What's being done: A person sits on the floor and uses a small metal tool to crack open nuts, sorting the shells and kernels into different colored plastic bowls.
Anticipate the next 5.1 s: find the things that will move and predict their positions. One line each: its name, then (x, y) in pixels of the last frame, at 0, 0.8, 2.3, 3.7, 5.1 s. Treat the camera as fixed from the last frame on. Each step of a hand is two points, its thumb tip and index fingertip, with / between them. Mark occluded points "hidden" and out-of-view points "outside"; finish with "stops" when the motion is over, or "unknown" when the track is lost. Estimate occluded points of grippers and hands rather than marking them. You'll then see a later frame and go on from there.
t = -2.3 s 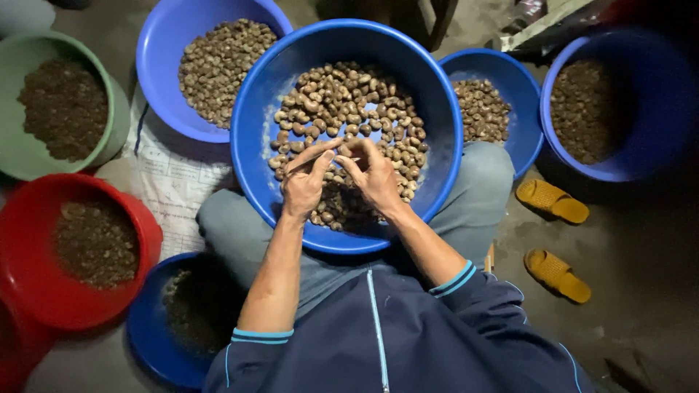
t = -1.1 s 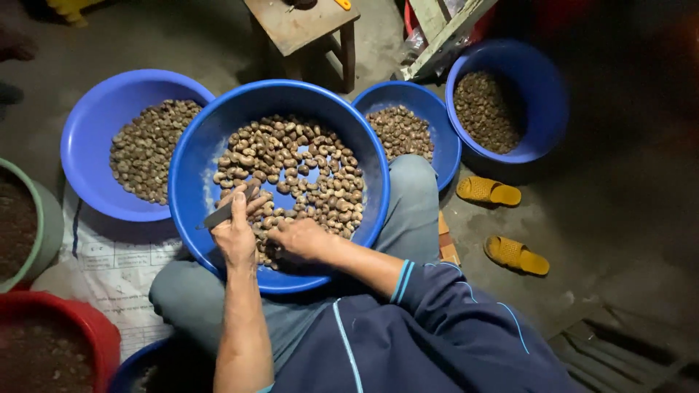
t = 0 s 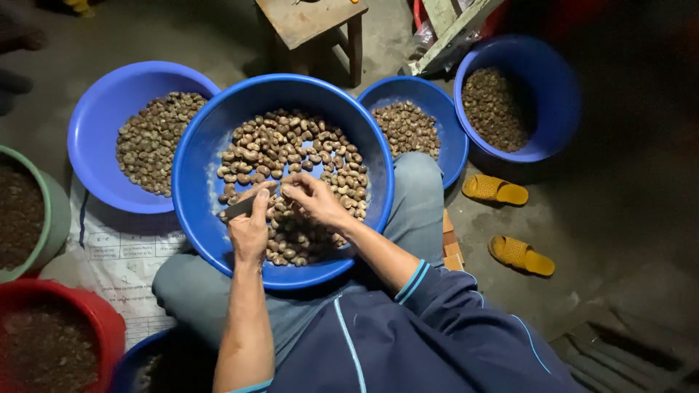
small metal knife: (246, 204) (246, 206) (238, 205) (230, 205) (236, 209)
cashew nut: (280, 188) (280, 192) (369, 130) hidden hidden
left hand: (265, 192)/(269, 185) (269, 197)/(273, 189) (256, 193)/(258, 184) (250, 193)/(252, 184) (259, 195)/(259, 187)
right hand: (287, 191)/(285, 183) (286, 199)/(280, 178) (364, 140)/(367, 123) (295, 218)/(288, 211) (274, 197)/(269, 175)

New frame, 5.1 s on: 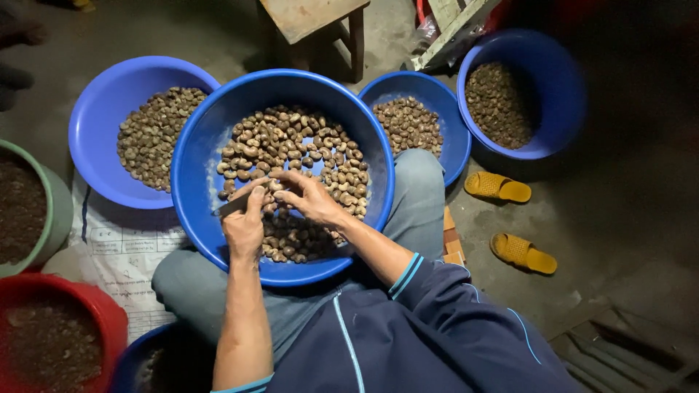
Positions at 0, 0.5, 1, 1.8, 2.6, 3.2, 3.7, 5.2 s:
small metal knife: (239, 203) (242, 204) (242, 205) (240, 204) (224, 203) (230, 205) (245, 205) (245, 206)
left hand: (262, 189)/(263, 182) (266, 188)/(268, 182) (264, 189)/(265, 182) (256, 189)/(258, 179) (234, 186)/(238, 178) (247, 187)/(249, 181) (265, 189)/(266, 183) (263, 188)/(266, 181)
right hand: (278, 191)/(273, 170) (284, 187)/(275, 172) (285, 182)/(274, 174) (287, 182)/(280, 181) (294, 206)/(296, 193) (285, 209)/(283, 198) (281, 180)/(274, 172) (282, 186)/(276, 173)

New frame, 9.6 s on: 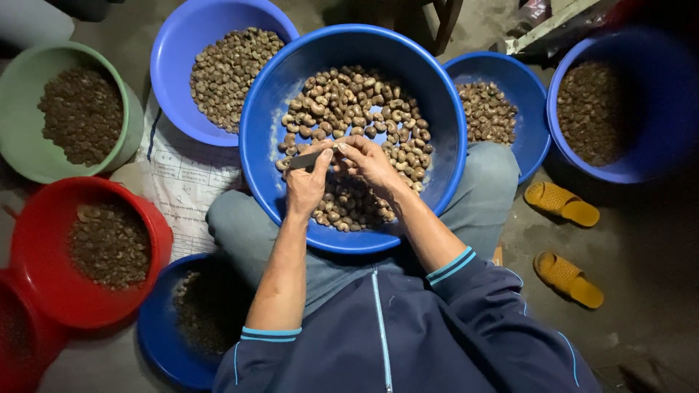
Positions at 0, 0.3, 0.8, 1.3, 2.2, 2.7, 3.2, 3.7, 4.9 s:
small metal knife: (308, 159) (308, 160) (309, 161) (304, 161) (295, 160) (287, 157) (280, 150) (275, 152) (299, 159)
cashew nut: (336, 146) (337, 147) (337, 147) (336, 149) (332, 145) (463, 87) hidden hidden hidden
left hand: (331, 152)/(332, 147) (330, 152)/(332, 147) (330, 152)/(333, 146) (326, 149)/(328, 143) (316, 148)/(319, 140) (306, 146)/(307, 141) (295, 137)/(298, 129) (293, 138)/(298, 132) (322, 147)/(326, 142)
right hand: (343, 146)/(339, 143) (344, 146)/(340, 144) (342, 147)/(339, 144) (342, 151)/(341, 137) (338, 152)/(335, 146) (458, 98)/(464, 89) (397, 130)/(391, 116) (333, 158)/(324, 149) (340, 144)/(334, 143)

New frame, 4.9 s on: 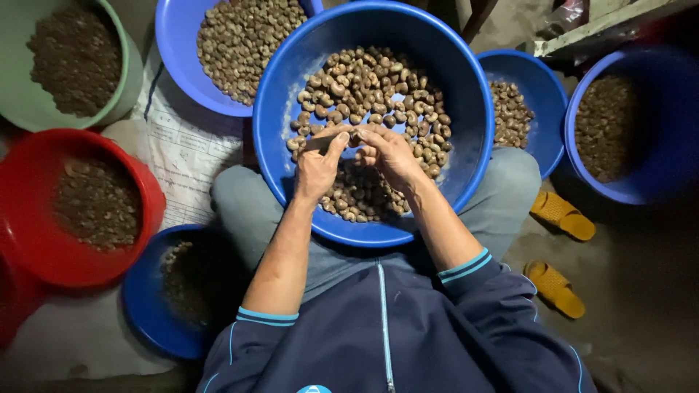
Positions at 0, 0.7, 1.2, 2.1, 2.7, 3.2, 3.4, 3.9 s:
small metal knife: (321, 143) (314, 141) (317, 146) (303, 174) (296, 186) (324, 178) (335, 171) (327, 185)
large blue basin of cashews: (372, 123) (372, 123) (369, 130) (387, 116) (361, 116) (362, 138) (368, 138) (369, 140)
cashew nut: (355, 135) (365, 133) (363, 135) (503, 121) hidden hidden hidden hidden
left hand: (348, 133)/(351, 129) (336, 131)/(338, 125) (343, 140)/(346, 133) (327, 159)/(329, 155) (316, 164)/(319, 156) (337, 162)/(336, 159) (345, 164)/(341, 153) (337, 171)/(332, 164)
right hand: (363, 132)/(356, 130) (375, 134)/(367, 130) (367, 141)/(366, 134) (499, 125)/(505, 115) (393, 132)/(392, 118) (380, 143)/(379, 130) (386, 138)/(387, 129) (377, 144)/(383, 132)

